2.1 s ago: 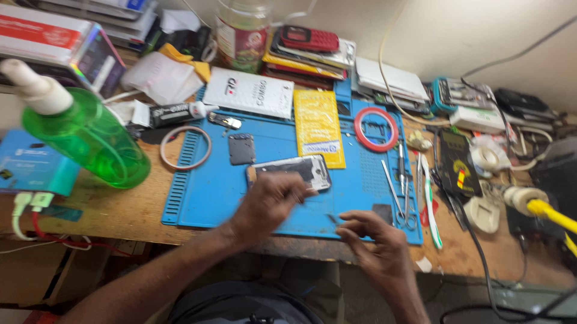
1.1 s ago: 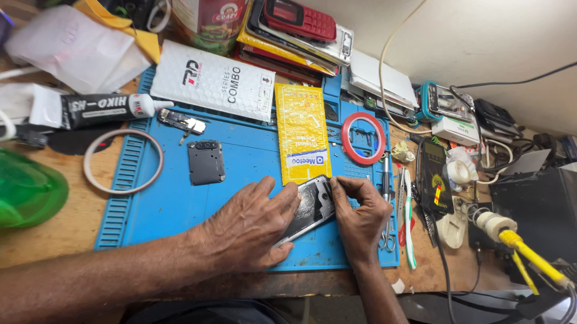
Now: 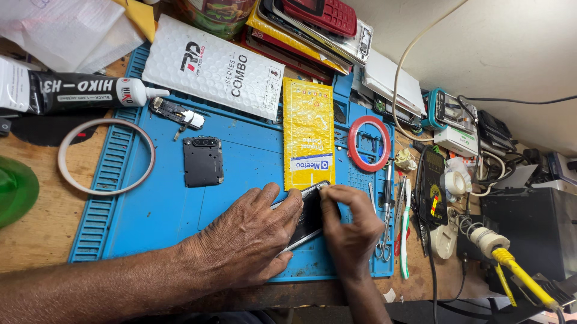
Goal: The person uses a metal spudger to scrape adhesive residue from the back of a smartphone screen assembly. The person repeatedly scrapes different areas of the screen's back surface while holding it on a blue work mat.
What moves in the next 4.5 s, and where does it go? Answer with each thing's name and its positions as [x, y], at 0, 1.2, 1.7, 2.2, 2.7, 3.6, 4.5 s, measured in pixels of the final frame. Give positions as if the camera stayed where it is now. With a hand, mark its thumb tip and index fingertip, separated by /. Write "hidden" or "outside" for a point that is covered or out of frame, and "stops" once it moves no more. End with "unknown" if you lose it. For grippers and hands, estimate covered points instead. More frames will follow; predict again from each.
small metal spudger: [321, 189] [333, 186] [330, 189] [331, 188] [328, 187] [328, 186] [322, 204]

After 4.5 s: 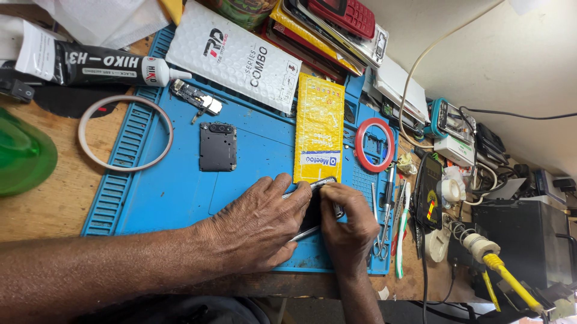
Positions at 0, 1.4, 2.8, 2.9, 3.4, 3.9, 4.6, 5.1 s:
small metal spudger: [330, 200] [333, 185] [333, 186] [333, 197] [339, 185] [337, 186] [338, 185] [337, 203]
left hand: [289, 243]/[289, 201] [288, 245]/[289, 203] [288, 245]/[289, 203] [289, 245]/[289, 203] [287, 246]/[286, 205] [287, 245]/[288, 204] [289, 245]/[287, 204] [264, 264]/[263, 207]
right hand: [323, 194]/[327, 190] [335, 190]/[339, 187] [332, 190]/[336, 186] [330, 192]/[335, 188] [339, 189]/[343, 188] [337, 191]/[341, 190] [336, 191]/[340, 188] [326, 192]/[333, 187]

